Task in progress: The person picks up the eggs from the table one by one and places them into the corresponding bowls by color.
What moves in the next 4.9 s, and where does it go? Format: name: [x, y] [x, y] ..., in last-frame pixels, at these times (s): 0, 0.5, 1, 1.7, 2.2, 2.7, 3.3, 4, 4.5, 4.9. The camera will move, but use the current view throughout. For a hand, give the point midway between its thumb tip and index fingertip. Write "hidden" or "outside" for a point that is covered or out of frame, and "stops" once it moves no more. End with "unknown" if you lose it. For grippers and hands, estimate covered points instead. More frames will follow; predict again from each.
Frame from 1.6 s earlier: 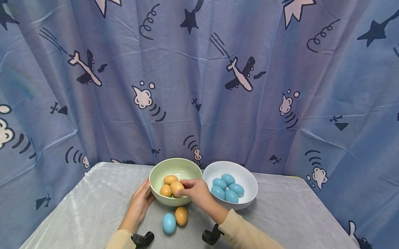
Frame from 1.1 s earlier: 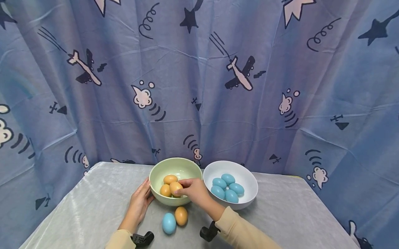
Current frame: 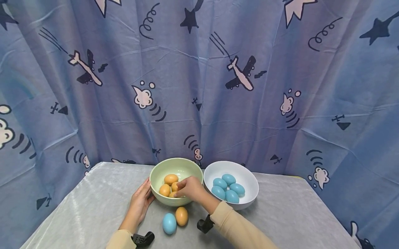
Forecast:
orange egg: [181, 216] [181, 216] [181, 216] [181, 216] [181, 216] [181, 216] [183, 216] [184, 209] [184, 203] [183, 195]
right hand: [182, 190] [184, 193] [190, 205] [191, 213] [189, 214] [188, 215] [189, 215] [191, 208] [191, 202] [190, 193]

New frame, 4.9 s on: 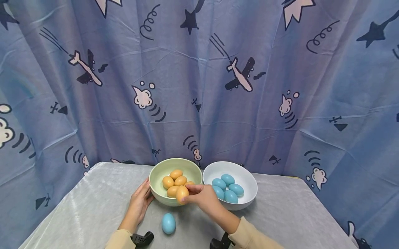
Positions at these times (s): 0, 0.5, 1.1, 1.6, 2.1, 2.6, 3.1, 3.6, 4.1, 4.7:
orange egg: [182, 195] [176, 189] [169, 189] [165, 190] stops
right hand: [189, 193] [183, 187] [175, 188] [174, 189] [176, 194] [183, 203] [179, 217] [176, 221] stops

